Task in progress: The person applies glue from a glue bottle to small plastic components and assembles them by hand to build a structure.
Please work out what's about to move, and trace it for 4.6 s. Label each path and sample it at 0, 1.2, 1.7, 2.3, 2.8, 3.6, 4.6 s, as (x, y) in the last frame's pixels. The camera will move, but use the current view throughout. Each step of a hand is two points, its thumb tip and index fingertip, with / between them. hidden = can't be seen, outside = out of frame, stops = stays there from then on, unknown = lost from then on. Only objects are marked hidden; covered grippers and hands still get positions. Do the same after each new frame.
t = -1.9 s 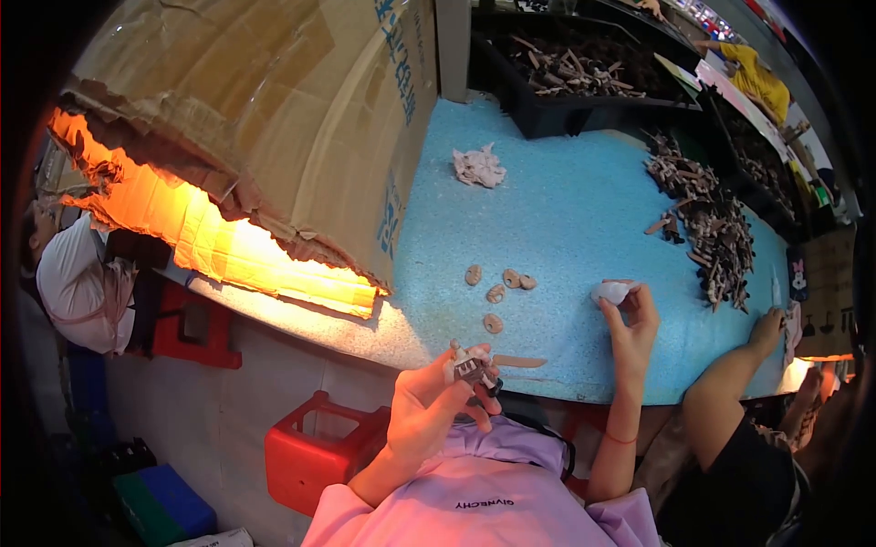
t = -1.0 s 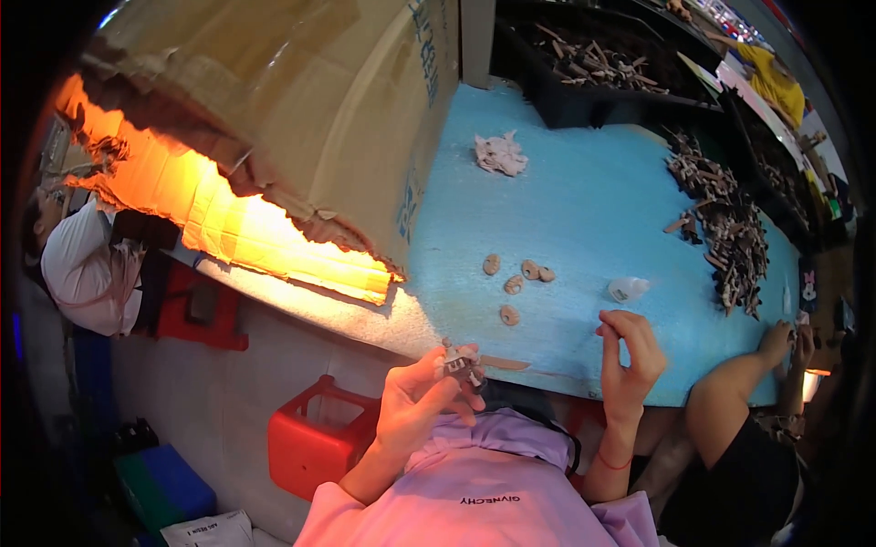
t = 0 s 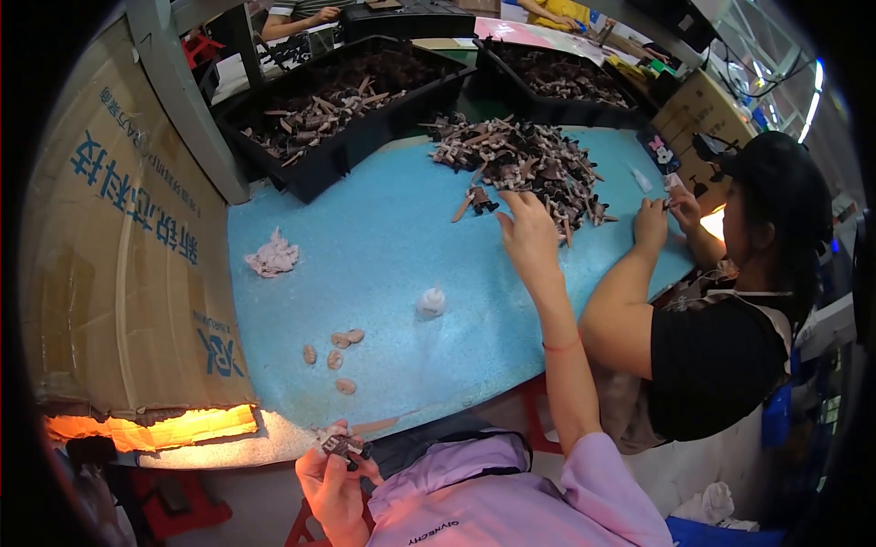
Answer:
small plastic figurine with sword: (344, 446) (346, 448) (329, 458) (356, 445) (363, 436) (300, 463) (377, 525)
small plastic figurine with sword: (478, 201) (492, 227) (469, 233) stops
crumpled white tissue: (272, 256) (272, 256) (272, 256) (272, 256) (272, 256) (272, 256) (302, 361)
left hand: (328, 459)/(332, 431) (338, 465)/(346, 434) (346, 475)/(330, 449) (358, 463)/(331, 439) (361, 462)/(330, 427) (314, 472)/(249, 461) (372, 530)/(301, 422)
right hand: (502, 220)/(505, 197) (493, 246)/(494, 218) (396, 366)/(380, 358) (372, 476)/(342, 432) (377, 457)/(360, 442) (313, 307)/(302, 291) (323, 379)/(302, 360)

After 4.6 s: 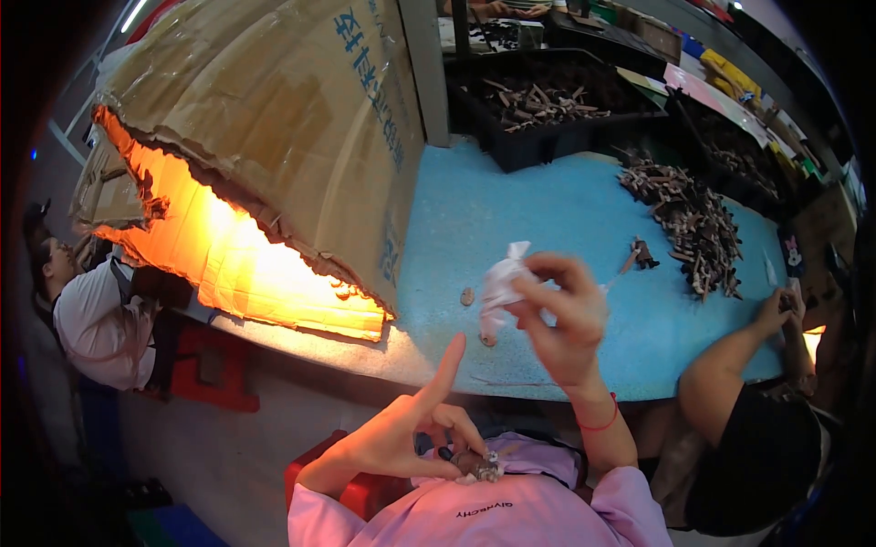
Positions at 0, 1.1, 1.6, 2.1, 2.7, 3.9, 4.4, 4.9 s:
small plastic figurine with sword: (474, 464) (476, 406) (470, 408) (463, 416) (429, 395) (460, 402) (467, 401) (475, 396)
crumpled white tissue: (504, 287) (519, 370) (543, 365) (543, 285) (465, 214) stops
small beige plastic head piece: (489, 339) (489, 339) (489, 339) (489, 339) (489, 339) (477, 407) (482, 405) (491, 401)
left hand: (461, 468)/(458, 343) (452, 416)/(448, 376) (451, 411)/(436, 382) (441, 417)/(385, 381) (435, 417)/(426, 369) (449, 408)/(447, 382) (454, 404)/(455, 383) (458, 405)/(465, 366)
right hand: (507, 312)/(506, 286) (541, 392)/(517, 372) (551, 372)/(550, 349) (550, 303)/(545, 282) (519, 289)/(516, 283) (488, 406)/(486, 394) (492, 404)/(493, 394) (500, 407)/(501, 395)

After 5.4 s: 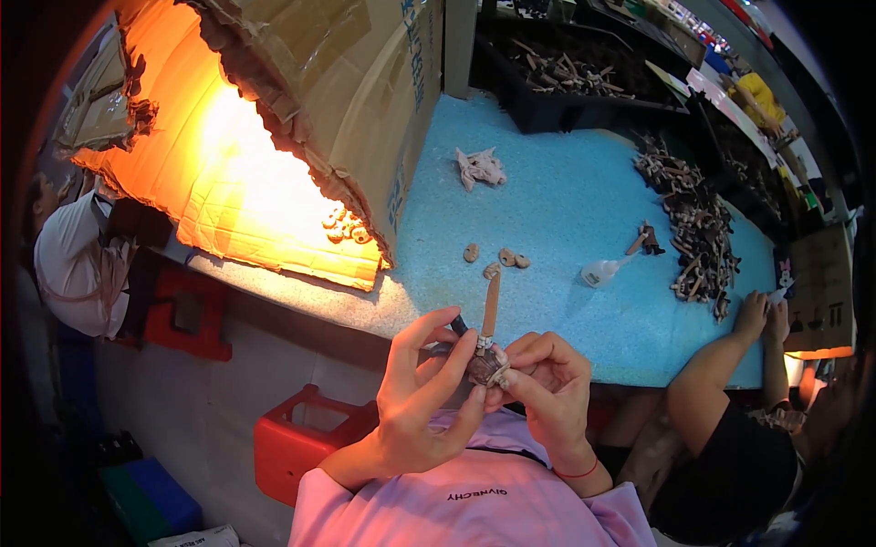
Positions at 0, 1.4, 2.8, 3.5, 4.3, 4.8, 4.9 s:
small plastic figurine with sword: (480, 365) (496, 361) (517, 364) (501, 365) (515, 355) (521, 344) (522, 345)
small beige plastic head piece: (500, 375) (509, 374) (489, 362) (493, 384) (507, 378) (519, 362) (521, 361)
left hand: (470, 385)/(473, 336) (483, 383)/(498, 335) (461, 356)/(520, 345) (509, 399)/(505, 339) (512, 387)/(516, 331) (519, 372)/(522, 317) (521, 372)/(522, 317)
right hand: (506, 378)/(511, 367) (512, 369)/(517, 300) (509, 384)/(531, 335) (513, 394)/(522, 319) (523, 383)/(534, 314) (531, 366)/(556, 271) (531, 364)/(559, 267)

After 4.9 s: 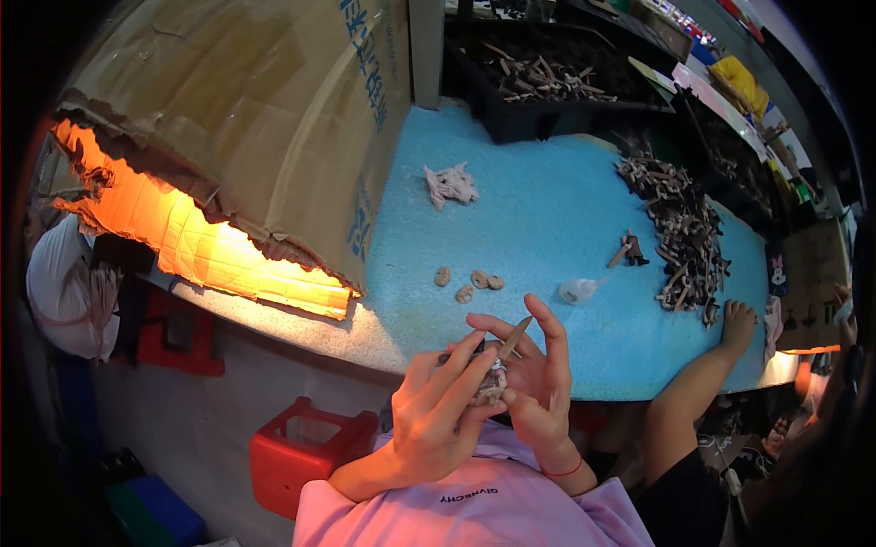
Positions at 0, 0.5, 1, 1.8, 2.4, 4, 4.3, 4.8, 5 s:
small plastic figurine with sword: (490, 377) (504, 385) (498, 380) (504, 388) (501, 387) (502, 401) stops
small beige plastic head piece: (489, 394) (503, 399) (491, 399) (477, 378) (475, 376) (471, 399) (471, 407) (474, 415) (476, 414)
left hand: (491, 401)/(488, 351) (506, 406)/(508, 356) (507, 410)/(503, 358) (444, 370)/(504, 372) (450, 359)/(498, 373) (454, 409)/(506, 380) (468, 430)/(500, 382) (483, 444)/(502, 375) (481, 442)/(500, 377)
right hand: (500, 396)/(528, 296) (515, 398)/(563, 299) (511, 407)/(557, 305) (504, 412)/(527, 366) (498, 424)/(528, 370) (505, 412)/(517, 377) (502, 406)/(510, 377) (502, 399)/(503, 366) (503, 398)/(508, 363)

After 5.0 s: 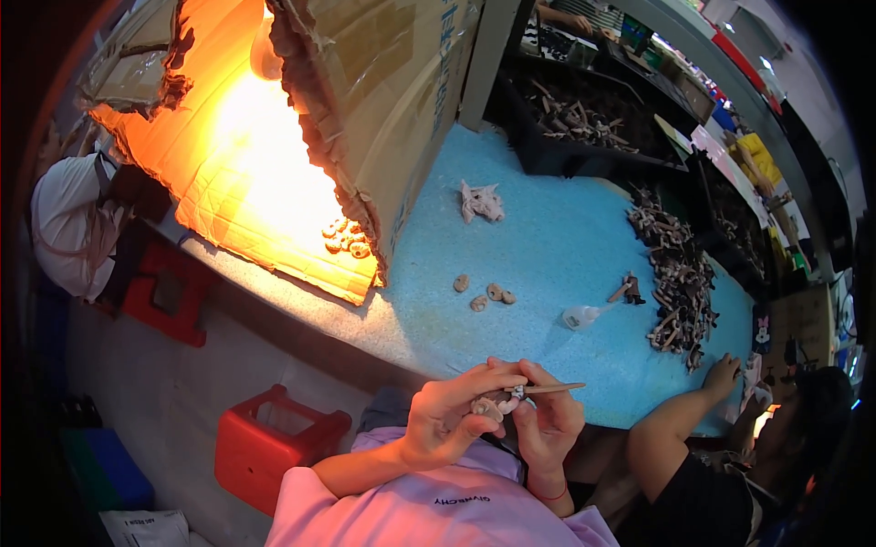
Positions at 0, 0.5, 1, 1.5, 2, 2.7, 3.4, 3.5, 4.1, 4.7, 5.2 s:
small plastic figurine with sword: (508, 398) (505, 392) (506, 391) (513, 393) (521, 398) (523, 400) (517, 407) (547, 398) (609, 100) hidden hidden
small plastic figurine with sword: (631, 289) (631, 289) (631, 289) (631, 289) (631, 289) (631, 289) (631, 289) (631, 289) (631, 289) (630, 295) (614, 364)
small beige plastic head piece: (486, 409) (478, 388) (483, 376) (492, 374) (505, 380) (510, 410) (492, 412) (525, 395) (600, 90) hidden hidden
left hand: (496, 430)/(516, 374) (470, 397)/(516, 376) (460, 361)/(512, 377) (469, 357)/(519, 379) (474, 362)/(525, 386) (489, 412)/(518, 394) (495, 438)/(513, 388) (491, 422)/(508, 372) (486, 410)/(507, 397) (495, 410)/(513, 411) (536, 401)/(541, 380)
right hand: (509, 400)/(519, 367) (507, 404)/(528, 376) (508, 416)/(532, 382) (517, 414)/(547, 389) (532, 413)/(546, 402) (530, 405)/(534, 386) (531, 408)/(539, 395) (554, 401)/(563, 388) (632, 105)/(632, 101) (619, 303)/(633, 284) (627, 370)/(624, 348)

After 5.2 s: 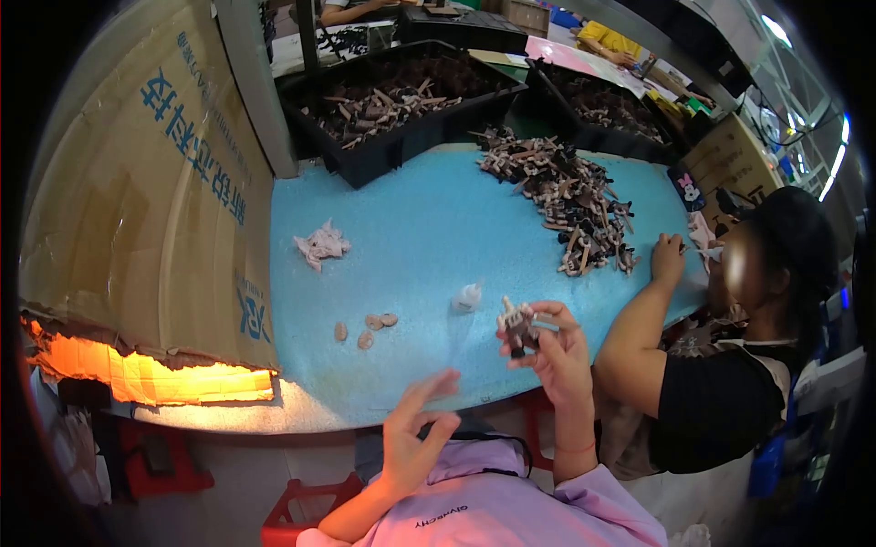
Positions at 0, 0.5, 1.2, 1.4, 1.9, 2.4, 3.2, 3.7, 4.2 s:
translucent glue bottle: (468, 297) (468, 297) (480, 306) (497, 349) (489, 440) (491, 449) stops
small plastic figurine with sword: (519, 332) (448, 393) (375, 404) (377, 400) (377, 400) stops
left hand: (454, 409)/(455, 383) (442, 409)/(452, 389) (374, 412)/(369, 400) (386, 411)/(368, 402) (381, 415)/(359, 407) (382, 418)/(364, 412) (382, 419)/(364, 413) unknown
right hand: (539, 328)/(529, 305) (454, 425)/(473, 380) (476, 320)/(484, 302) (500, 351)/(503, 338) (483, 456)/(503, 425) (479, 465)/(493, 434) (478, 468)/(500, 436) stops

